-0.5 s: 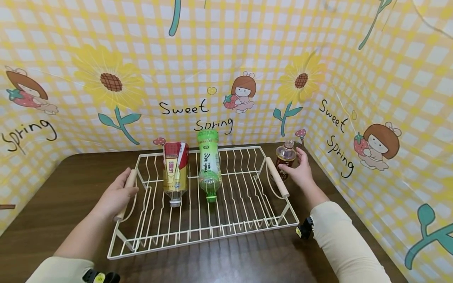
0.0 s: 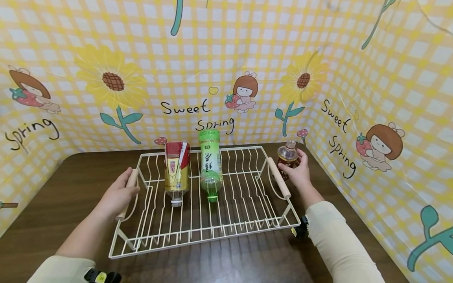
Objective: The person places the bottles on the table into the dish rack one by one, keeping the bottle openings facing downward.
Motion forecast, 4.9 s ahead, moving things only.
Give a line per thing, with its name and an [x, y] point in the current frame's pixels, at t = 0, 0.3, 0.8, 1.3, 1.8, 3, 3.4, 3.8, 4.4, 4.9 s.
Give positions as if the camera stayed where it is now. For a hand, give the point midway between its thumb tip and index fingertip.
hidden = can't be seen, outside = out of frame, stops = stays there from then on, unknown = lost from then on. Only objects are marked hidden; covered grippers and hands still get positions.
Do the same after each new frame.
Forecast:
brown-labeled plastic bottle: [287, 160] [286, 160] [290, 158] [294, 157] [294, 149] [261, 144] [246, 154] [232, 166] [221, 180] [217, 184]
left hand: [129, 176] [129, 176] [129, 176] [129, 175] [129, 175] [135, 164] [157, 157] [180, 154] [200, 167] [202, 178]
right hand: [281, 156] [280, 156] [284, 155] [288, 147] [289, 137] [250, 131] [234, 143] [218, 157] [206, 175] [202, 181]

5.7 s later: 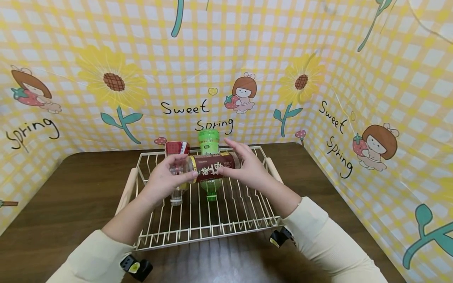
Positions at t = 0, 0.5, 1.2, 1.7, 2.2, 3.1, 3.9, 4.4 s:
brown-labeled plastic bottle: [206, 167] [197, 153] [203, 154] [207, 156] [208, 158] [219, 155] [241, 156] [246, 161]
left hand: [186, 163] [176, 153] [188, 158] [194, 165] [197, 167] [185, 163] [125, 169] [129, 175]
right hand: [214, 154] [220, 153] [218, 150] [216, 149] [216, 148] [224, 144] [240, 142] [243, 149]

